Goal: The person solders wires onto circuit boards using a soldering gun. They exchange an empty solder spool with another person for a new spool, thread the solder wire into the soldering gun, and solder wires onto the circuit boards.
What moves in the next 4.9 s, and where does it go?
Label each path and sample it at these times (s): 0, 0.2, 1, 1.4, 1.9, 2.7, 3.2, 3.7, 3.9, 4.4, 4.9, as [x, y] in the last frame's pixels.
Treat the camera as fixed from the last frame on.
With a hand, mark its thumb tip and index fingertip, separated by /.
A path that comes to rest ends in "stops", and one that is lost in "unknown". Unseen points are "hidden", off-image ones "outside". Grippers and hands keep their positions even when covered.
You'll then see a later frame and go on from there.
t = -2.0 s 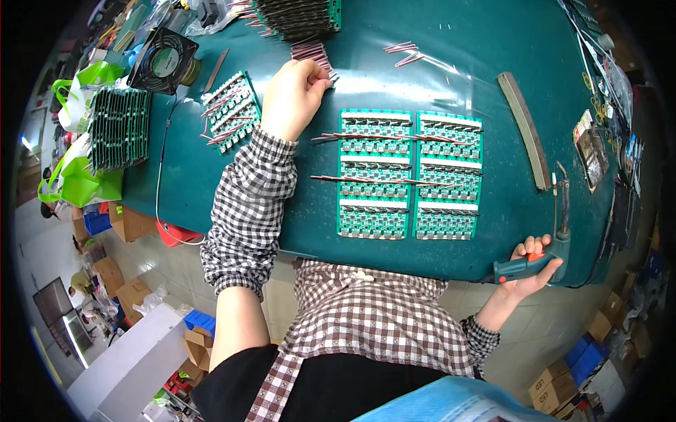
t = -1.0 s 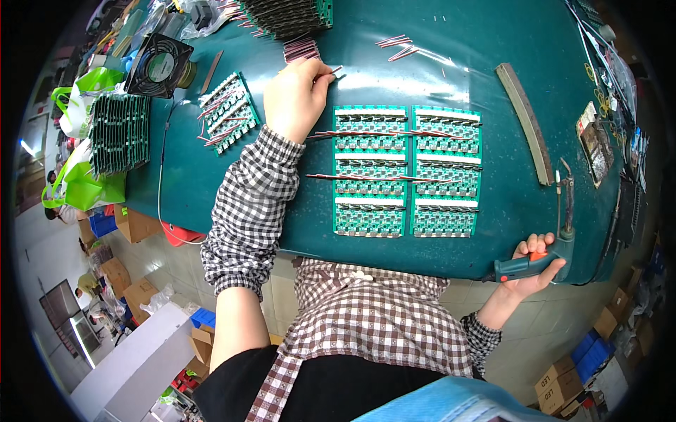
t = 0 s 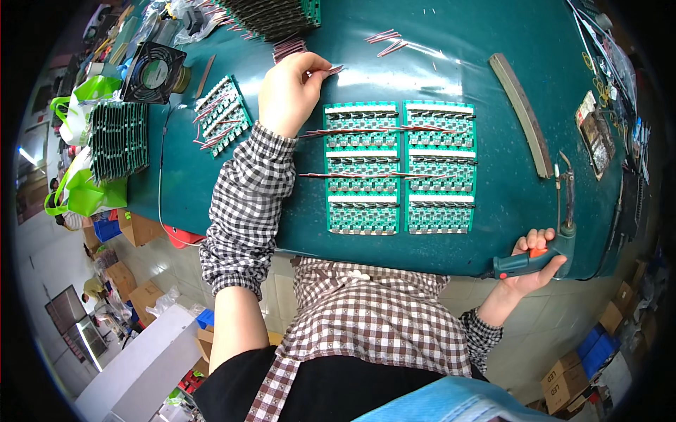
teal soldering gun: [565, 238] [565, 238] [545, 199] [544, 197] [537, 204] hidden [579, 249] [563, 246] [561, 250] [552, 247] [539, 253]
short red and white wire: [331, 70] [332, 69] [467, 205] [488, 211] [464, 207] [464, 195] hidden hidden hidden [479, 164] [483, 161]
left hand: [324, 74]/[325, 64] [322, 73]/[320, 66] [449, 206]/[461, 201] [460, 222]/[479, 218] [454, 210]/[451, 207] [459, 200]/[458, 196] [452, 188]/[465, 187] [454, 182]/[467, 179] [453, 190]/[466, 185] [474, 173]/[477, 160] [477, 171]/[482, 167]
right hand: [564, 262]/[549, 235] [564, 263]/[548, 234] [508, 227]/[521, 194] [494, 214]/[512, 195] [512, 215]/[517, 204] unknown

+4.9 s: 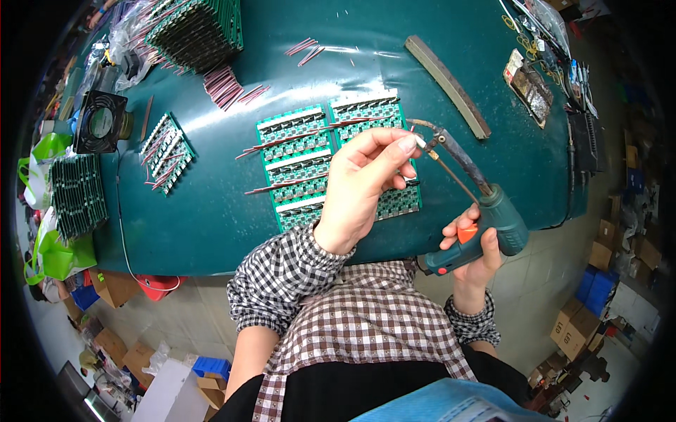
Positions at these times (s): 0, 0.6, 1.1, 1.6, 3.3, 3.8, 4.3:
teal soldering gun: [497, 209] [523, 210] [519, 207] [521, 212] [503, 218] stops
short red and white wire: [411, 134] [373, 140] [399, 165] [377, 163] [394, 161] stops
left hand: [406, 144]/[412, 140] [376, 160]/[377, 149] [390, 169]/[387, 164] [382, 162]/[377, 158] [391, 161]/[388, 157] stops
right hand: [495, 230]/[469, 211] [522, 230]/[497, 208] [514, 233]/[503, 202] [516, 233]/[502, 208] [491, 238]/[486, 220] [486, 240]/[482, 221] [484, 240]/[481, 220]

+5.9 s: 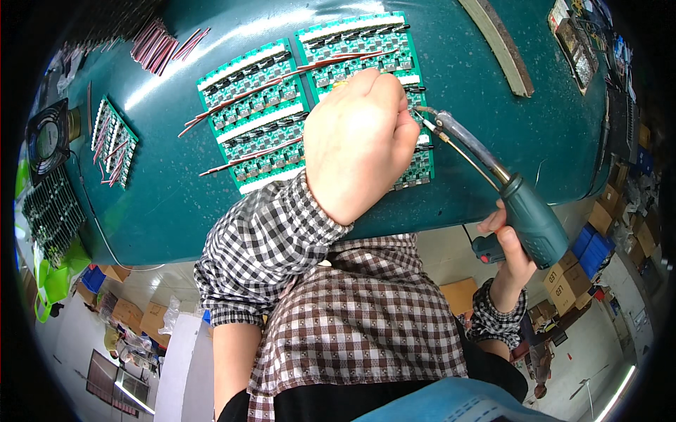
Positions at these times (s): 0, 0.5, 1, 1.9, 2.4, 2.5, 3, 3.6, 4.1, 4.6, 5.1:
teal soldering gun: [524, 204] [526, 203] [531, 204] [547, 209] [583, 190] [585, 190] [577, 131] [557, 78] [568, 114] [564, 100] [564, 100]
left hand: [396, 112]/[393, 108] [398, 111]/[395, 107] [400, 110]/[397, 106] [415, 103]/[409, 104] [391, 122]/[382, 120] [392, 116]/[383, 115] [384, 111]/[380, 102] [463, 164]/[480, 147] [452, 164]/[485, 140] [467, 163]/[511, 137] [433, 184]/[484, 151]
right hand: [498, 230]/[502, 197] [503, 233]/[504, 197] [508, 234]/[508, 197] [525, 238]/[523, 208] [585, 200]/[570, 186] [587, 198]/[572, 184] [589, 133]/[574, 117] [580, 85]/[562, 71] [565, 120]/[559, 115] [437, 151]/[437, 147] [398, 126]/[401, 122]

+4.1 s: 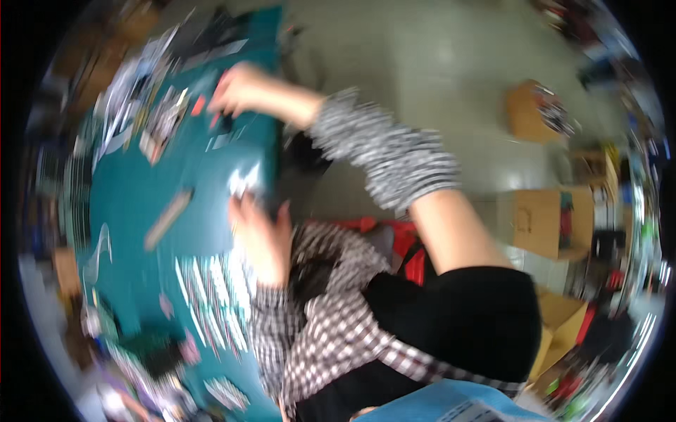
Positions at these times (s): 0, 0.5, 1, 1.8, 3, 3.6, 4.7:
teal soldering gun: [214, 91] [202, 103] stops
empty white solder spool: hidden hidden hidden hidden [144, 177] [193, 35] outside
left hand: [280, 209]/[243, 193] [277, 194]/[231, 173] [299, 226]/[253, 190] [277, 208]/[248, 180] [212, 277]/[188, 272] [226, 284]/[224, 276] [239, 273]/[227, 270]
right hand: [211, 104]/[216, 103] [346, 156]/[343, 155] [333, 186]/[330, 182] [314, 156]/[311, 155] [139, 164]/[136, 149] [200, 4]/[192, 14] [196, 9]/outside

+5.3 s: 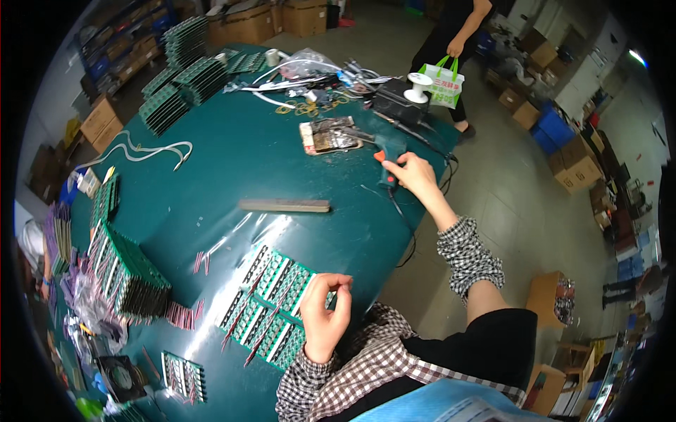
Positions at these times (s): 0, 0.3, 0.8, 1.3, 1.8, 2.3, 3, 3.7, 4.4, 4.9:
teal soldering gun: [389, 146] [392, 148] [409, 137] [399, 143] [411, 180] [406, 198] [404, 222] [403, 210] [409, 219] [409, 210]
left hand: [340, 287]/[342, 282] [351, 288]/[353, 282] [345, 280]/[346, 273] [348, 280]/[347, 270] [342, 273]/[335, 261] [356, 288]/[349, 278] [298, 292]/[291, 286] [300, 289]/[297, 288] [297, 281]/[292, 281] [299, 283]/[294, 284]
right hand: [384, 165]/[400, 166] [383, 164]/[408, 171] [398, 156]/[405, 160] [391, 150]/[389, 149] [416, 188]/[407, 187] [419, 203]/[406, 205] [417, 229]/[401, 231] [406, 216]/[393, 226] [410, 233]/[395, 233] [412, 220]/[396, 229]

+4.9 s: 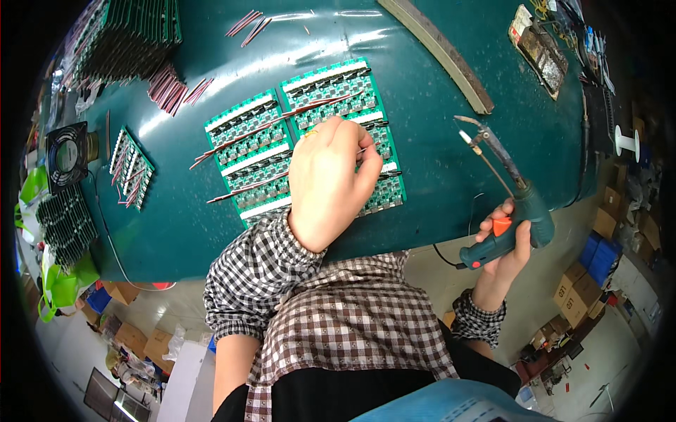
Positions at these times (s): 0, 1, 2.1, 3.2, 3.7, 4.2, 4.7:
teal soldering gun: [530, 205] [552, 181] [556, 132] [549, 133] stops
left hand: [364, 149]/[359, 146] [364, 147]/[359, 148] [366, 150]/[359, 151] [359, 147]/[352, 146] [363, 153]/[354, 151] [362, 153]/[352, 157] [365, 154]/[353, 158]
right hand: [528, 222]/[506, 205] [562, 192]/[545, 183] [572, 134]/[552, 127] [608, 167]/[618, 178] [606, 139]/[611, 149] [610, 133]/[616, 143] [609, 133]/[616, 143]

